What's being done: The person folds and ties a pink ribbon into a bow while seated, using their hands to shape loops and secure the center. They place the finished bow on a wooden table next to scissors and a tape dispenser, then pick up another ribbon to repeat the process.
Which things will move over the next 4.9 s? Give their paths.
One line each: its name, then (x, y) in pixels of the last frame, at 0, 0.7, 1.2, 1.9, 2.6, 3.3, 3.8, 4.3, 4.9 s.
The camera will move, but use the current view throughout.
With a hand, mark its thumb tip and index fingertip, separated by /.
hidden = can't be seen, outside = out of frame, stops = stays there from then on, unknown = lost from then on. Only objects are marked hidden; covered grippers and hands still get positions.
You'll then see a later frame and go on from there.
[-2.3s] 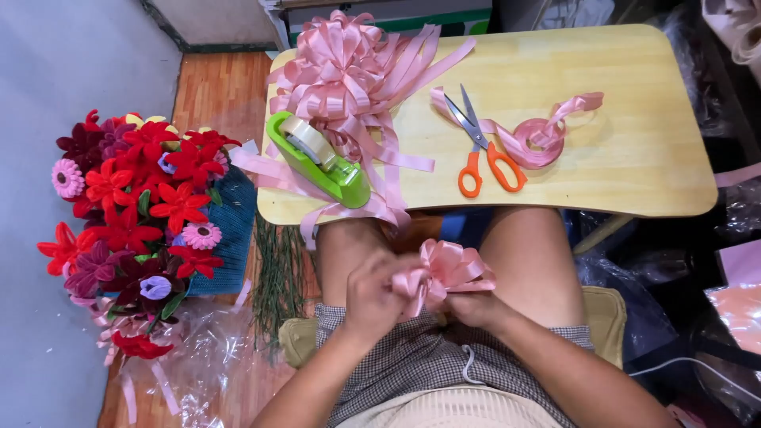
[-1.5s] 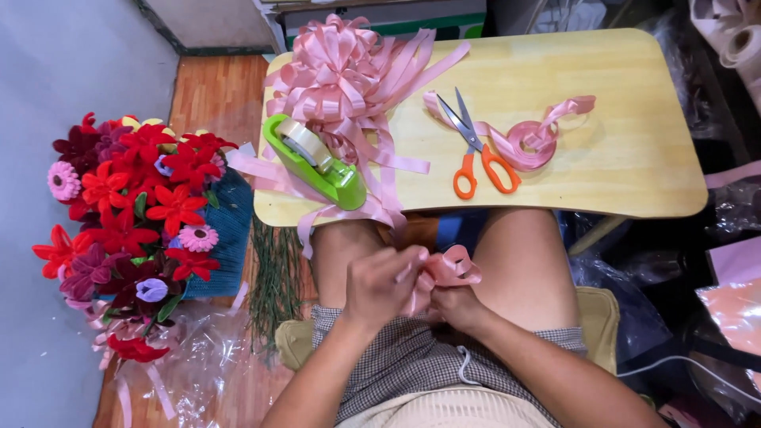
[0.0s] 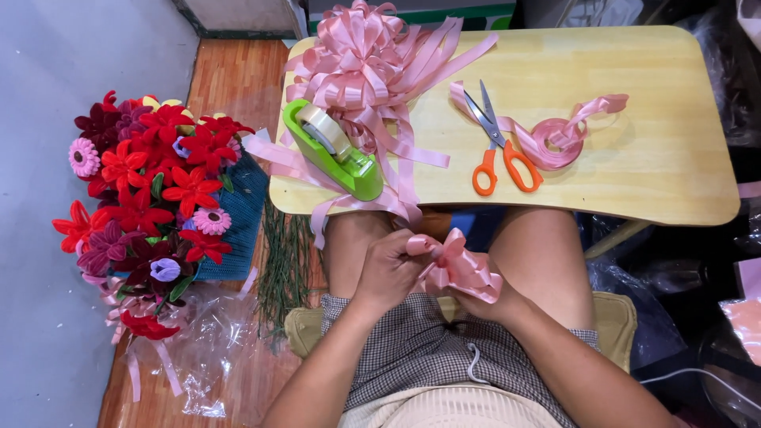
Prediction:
left hand: (441, 247)/(440, 250) (429, 232)/(430, 230) (420, 236)/(407, 262) (432, 250)/(432, 254) (448, 260)/(436, 272) (443, 271)/(449, 252) (438, 259)/(433, 264) (438, 244)/(446, 247) (447, 235)/(450, 228)
right hand: (411, 281)/(425, 266) (434, 288)/(443, 271) (431, 289)/(437, 274) (433, 285)/(435, 273) (449, 276)/(446, 262) (446, 282)/(437, 290) (453, 269)/(452, 281) (451, 257)/(450, 266) (460, 253)/(462, 257)

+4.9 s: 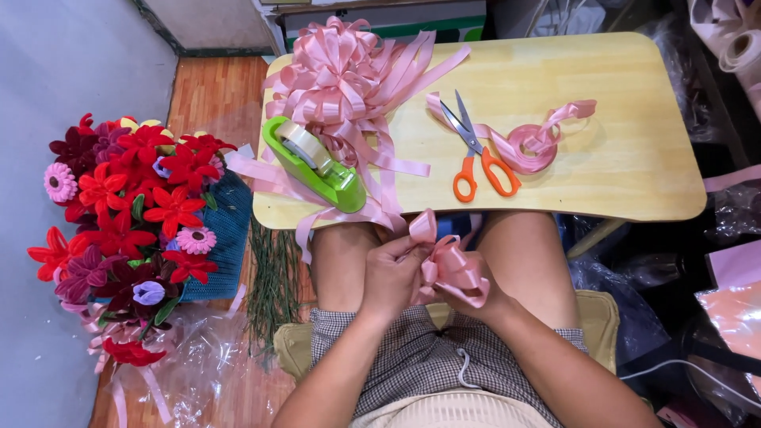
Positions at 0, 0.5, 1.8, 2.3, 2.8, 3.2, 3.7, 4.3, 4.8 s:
pink ribbon bow: (447, 264) (444, 262) (455, 236) (435, 241) (424, 238) (454, 239) (454, 260) (443, 258) (453, 274)
left hand: (431, 244)/(433, 237) (392, 250)/(399, 248) (427, 260)/(422, 253) (404, 267)/(398, 242) (430, 256)/(434, 247) (463, 301)/(441, 286) (403, 274)/(388, 270) (417, 242)/(412, 240) (418, 260)/(426, 265)
right hand: (445, 261)/(448, 264) (454, 263)/(458, 264) (449, 250)/(459, 245) (436, 251)/(437, 250) (428, 263)/(422, 267) (455, 265)/(444, 257) (473, 265)/(433, 270) (469, 252)/(442, 250) (447, 288)/(434, 280)

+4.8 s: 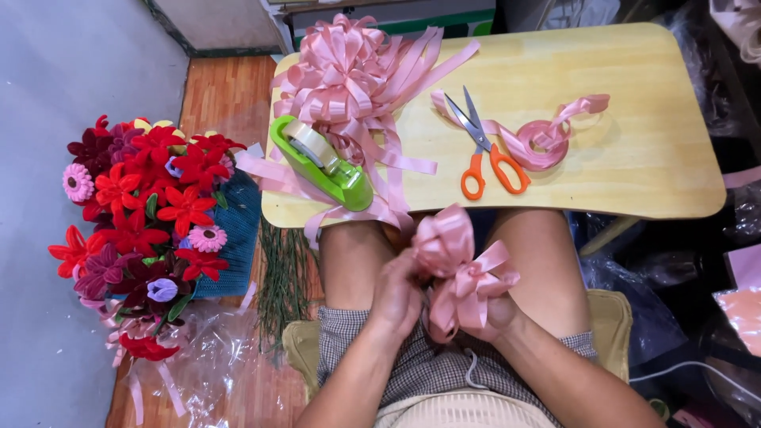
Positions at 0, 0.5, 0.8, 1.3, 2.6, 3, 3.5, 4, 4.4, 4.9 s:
pink ribbon bow: (459, 271) (442, 269) (437, 261) (440, 261) (432, 275) (443, 263) (446, 270) (444, 260) (463, 261) (464, 255)
left hand: (424, 257)/(432, 262) (409, 239)/(408, 243) (411, 223)/(413, 212) (423, 257)/(423, 259) (423, 237)/(424, 234) (391, 228)/(390, 208) (396, 250)/(389, 245) (397, 261)/(400, 253) (404, 274)/(410, 295) (416, 274)/(414, 241)
right hand: (452, 285)/(439, 276) (442, 283)/(440, 274) (428, 277)/(426, 263) (447, 271)/(436, 262) (460, 260)/(458, 264) (459, 262)/(457, 263) (461, 269)/(458, 265) (457, 265)/(456, 255) (447, 293)/(450, 279) (459, 266)/(464, 248)

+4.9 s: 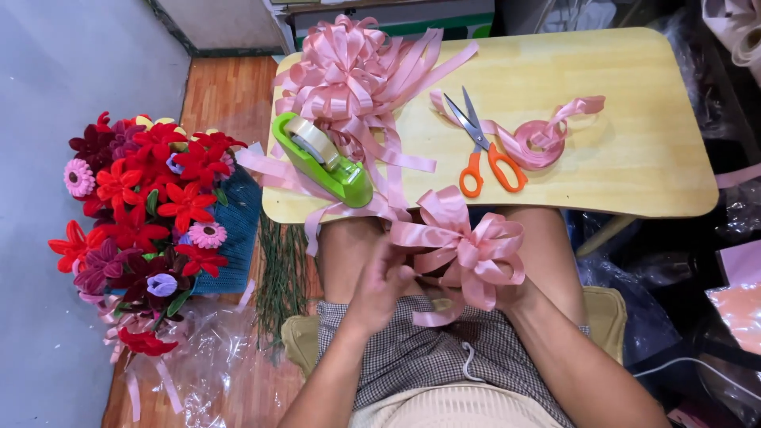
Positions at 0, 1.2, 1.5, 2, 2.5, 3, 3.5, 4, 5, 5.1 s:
pink ribbon bow: (464, 248) (417, 61) (317, 60) (334, 68) stops
pink ribbon roll: (537, 143) (537, 143) (537, 143) (537, 143) (537, 143) (537, 143) (580, 140) (585, 147) (603, 130) (605, 134)
length of pink ribbon: (497, 130) (497, 130) (497, 130) (497, 130) (497, 130) (497, 130) (497, 130) (515, 136) (503, 176) (511, 181)
left hand: (417, 266)/(415, 234) (422, 208)/(427, 207) (424, 215)/(428, 214) (422, 214)/(425, 216) (426, 218)/(429, 219) (432, 228)/(434, 228) (434, 227)/(437, 229) (551, 192)/(561, 161) (449, 191)/(440, 199) (454, 191)/(445, 201)
right hand: (459, 260)/(464, 242) (452, 72)/(448, 70) (354, 55)/(357, 49) (363, 83)/(357, 48) (504, 110)/(511, 82) (569, 148)/(566, 140) (559, 159)/(574, 134) (590, 185)/(586, 147) (614, 138)/(627, 109) (622, 134)/(642, 105)

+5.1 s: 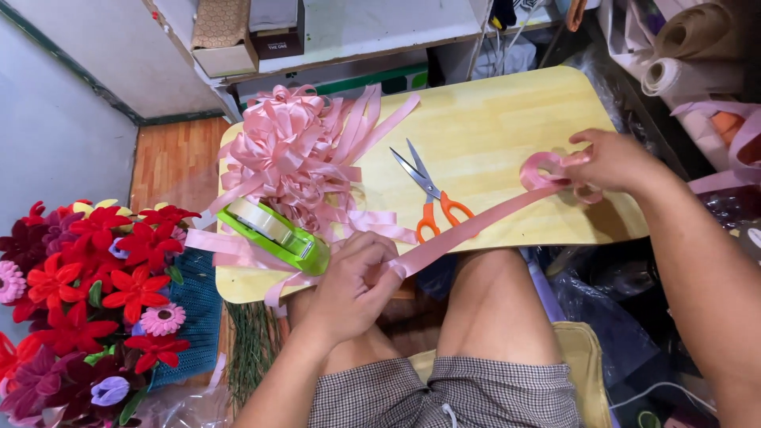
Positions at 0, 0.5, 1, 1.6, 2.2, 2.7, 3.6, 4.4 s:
pink ribbon roll: (545, 172) (537, 177) (539, 163) (581, 148) stops
length of pink ribbon: (464, 231) (466, 258) (397, 261) (362, 254) (403, 274) (393, 257) (402, 255) (417, 256)
left hand: (400, 265)/(393, 274) (399, 314)/(381, 328) (267, 339)/(285, 354) (326, 247)/(331, 257) (386, 270)/(381, 259) (334, 243)/(338, 235) (397, 266)/(389, 260) (399, 254)/(398, 246)
right hand: (560, 172)/(572, 142) (527, 178)/(542, 185) (557, 176)/(542, 170) (348, 285)/(349, 240) (394, 282)/(386, 273) (397, 304)/(385, 291) (400, 272)/(396, 241) (413, 251)/(416, 249)

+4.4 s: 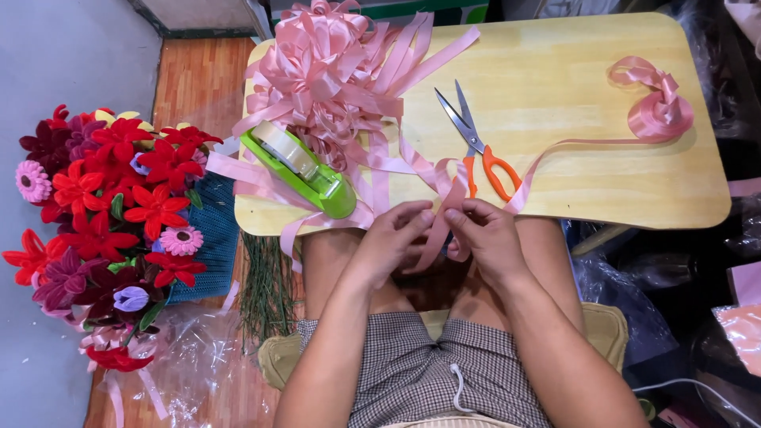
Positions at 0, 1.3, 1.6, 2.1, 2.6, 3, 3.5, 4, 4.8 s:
length of pink ribbon: (445, 216) (428, 221) (426, 216) (408, 218) (426, 231) (406, 230) (412, 232) (417, 250) (428, 249)
left hand: (432, 211)/(431, 203) (428, 212)/(426, 207) (433, 215)/(427, 207) (402, 201)/(398, 203) (382, 194)/(383, 200) (382, 195)/(385, 203) (415, 212)/(411, 213) (434, 235)/(431, 233) (442, 251)/(438, 230)
right hand: (447, 210)/(450, 209) (434, 217)/(435, 214) (432, 220)/(434, 214) (414, 261)/(431, 214) (522, 307)/(518, 291) (492, 352)/(484, 335) (486, 250)/(464, 244) (432, 237)/(436, 227) (442, 243)/(436, 214)

